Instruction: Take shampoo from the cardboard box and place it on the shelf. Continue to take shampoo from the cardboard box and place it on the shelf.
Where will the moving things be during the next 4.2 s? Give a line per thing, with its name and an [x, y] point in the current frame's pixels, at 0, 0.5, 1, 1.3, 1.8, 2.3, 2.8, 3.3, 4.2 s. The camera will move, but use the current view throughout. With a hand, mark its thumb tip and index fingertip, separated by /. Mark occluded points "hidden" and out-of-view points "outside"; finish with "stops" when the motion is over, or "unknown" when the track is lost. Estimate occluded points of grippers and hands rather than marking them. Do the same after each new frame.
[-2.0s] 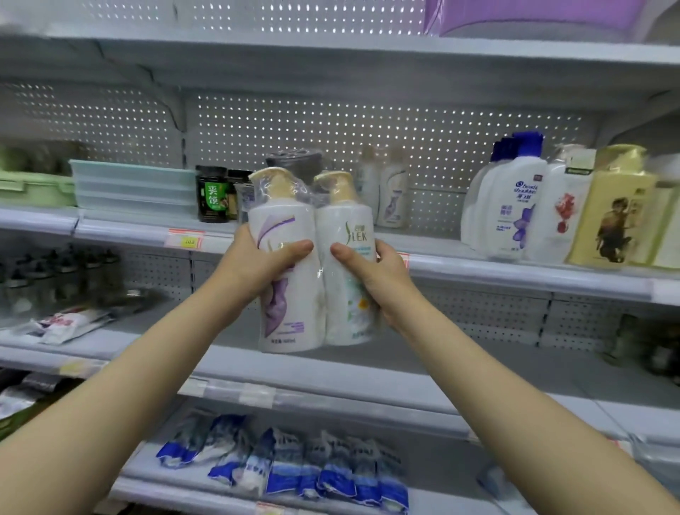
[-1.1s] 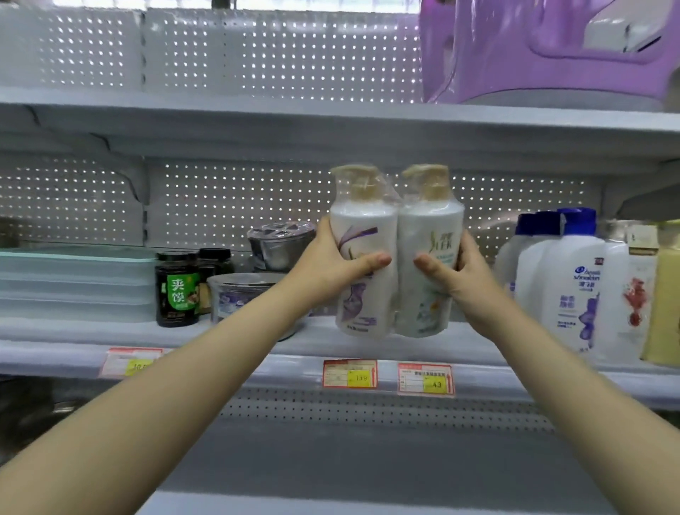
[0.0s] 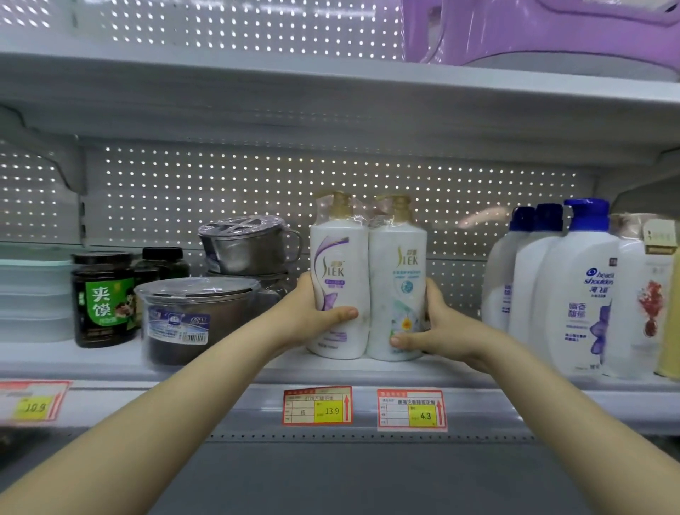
wrapped twin pack of white shampoo bottles: [369, 281] [365, 275] [362, 270] [362, 270] [361, 269] [362, 268] [364, 267] [364, 267] hidden
left hand: [354, 313]/[333, 284] [357, 301]/[328, 292] [352, 295]/[320, 282] [357, 294]/[323, 286] [352, 293]/[321, 280] [354, 291]/[321, 283] [391, 267]/[367, 231] outside/[388, 458] outside
right hand: [391, 346]/[404, 278] [382, 328]/[404, 282] [379, 320]/[401, 313] [374, 317]/[403, 295] [372, 313]/[399, 279] [372, 311]/[396, 281] [422, 284]/[427, 261] outside/[490, 458] outside

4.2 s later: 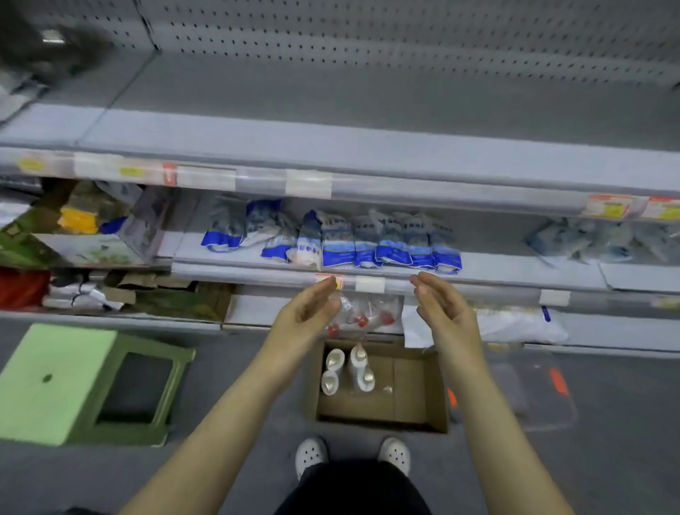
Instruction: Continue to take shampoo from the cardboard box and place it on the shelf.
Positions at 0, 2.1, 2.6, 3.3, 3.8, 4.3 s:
wrapped twin pack of white shampoo bottles: [361, 370] hidden hidden [361, 386] [373, 393] [399, 370]

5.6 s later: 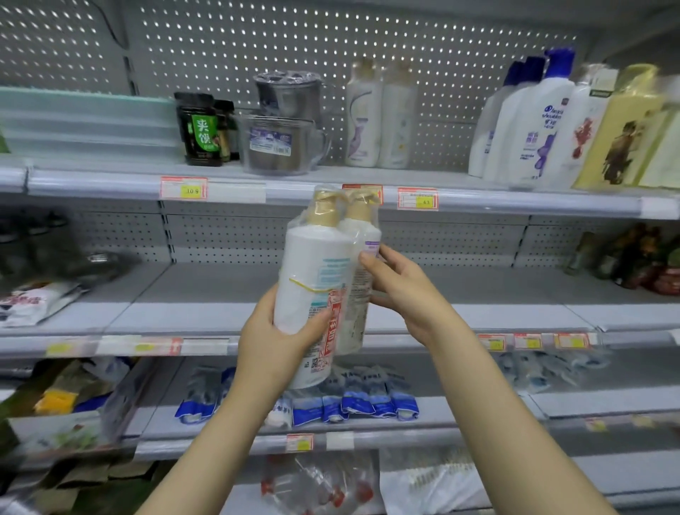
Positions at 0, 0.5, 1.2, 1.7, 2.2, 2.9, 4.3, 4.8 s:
wrapped twin pack of white shampoo bottles: [329, 289] [341, 288] [364, 308] [407, 229] [438, 217] [418, 93] [402, 122] [403, 120]
left hand: [337, 314]/[307, 285] [359, 331]/[326, 294] [320, 273]/[337, 304] [370, 211]/[365, 234] [417, 194]/[390, 213] [406, 103]/[378, 116] [389, 128]/[380, 136] [392, 62]/[379, 60]
right hand: [358, 253]/[353, 245] [323, 256]/[347, 256] [415, 235]/[382, 244] [452, 213]/[430, 213] [476, 227]/[450, 212] [450, 113]/[445, 86] [422, 130]/[424, 114] [420, 135]/[425, 113]

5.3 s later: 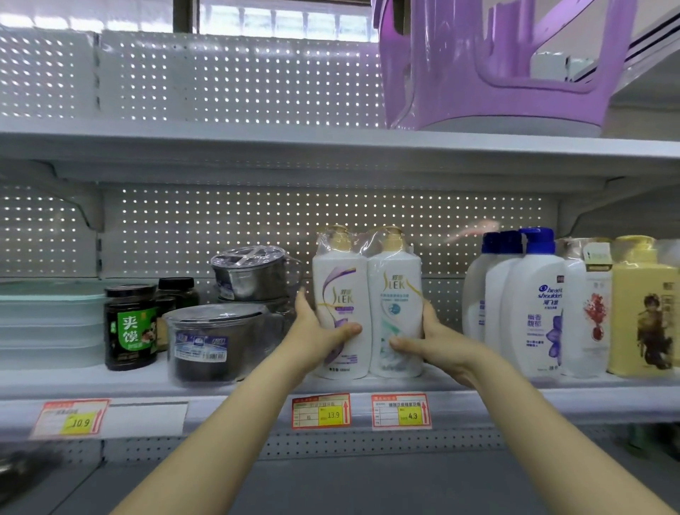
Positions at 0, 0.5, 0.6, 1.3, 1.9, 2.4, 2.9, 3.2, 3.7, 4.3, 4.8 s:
wrapped twin pack of white shampoo bottles: [369, 307] [368, 307] [368, 307] [362, 303] [359, 300] [358, 297] [356, 296] [356, 296] [356, 296] [368, 321] hidden
left hand: [359, 328]/[308, 287] [344, 325]/[327, 306] [348, 344]/[329, 309] [344, 337]/[329, 306] [341, 331]/[328, 303] [340, 327]/[322, 302] [339, 324]/[316, 303] [343, 324]/[318, 302] [341, 318]/[321, 318] [355, 427]/[365, 398] outside
right hand: [388, 347]/[404, 291] [388, 347]/[404, 295] [387, 347]/[405, 295] [379, 340]/[398, 293] [374, 334]/[392, 294] [373, 328]/[388, 301] [371, 327]/[387, 297] [370, 327]/[389, 296] [378, 309]/[397, 290] [409, 413]/[402, 392] outside

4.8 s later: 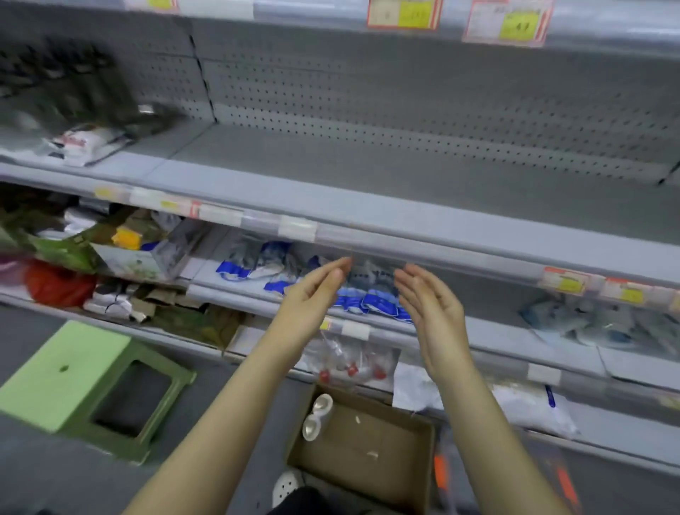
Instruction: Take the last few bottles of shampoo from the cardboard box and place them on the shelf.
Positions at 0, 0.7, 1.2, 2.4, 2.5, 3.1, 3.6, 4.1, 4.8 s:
wrapped twin pack of white shampoo bottles: [317, 416] [317, 416] [317, 416] [317, 416] [317, 416] [316, 415] [320, 420] [328, 433] [338, 429]
left hand: [342, 271]/[351, 258] [298, 345]/[305, 337] [307, 409]/[311, 411] [317, 424]/[308, 424] [318, 428]/[307, 423] [319, 433]/[306, 419] [316, 418]/[316, 417] [330, 428]/[327, 440] [313, 405]/[321, 420]
right hand: [413, 281]/[405, 268] [345, 333]/[346, 330] [342, 401]/[338, 396] [340, 421]/[337, 418] [339, 420]/[337, 417] [342, 420]/[340, 417] [342, 429]/[341, 426] [329, 466]/[342, 433] [336, 435]/[337, 429]

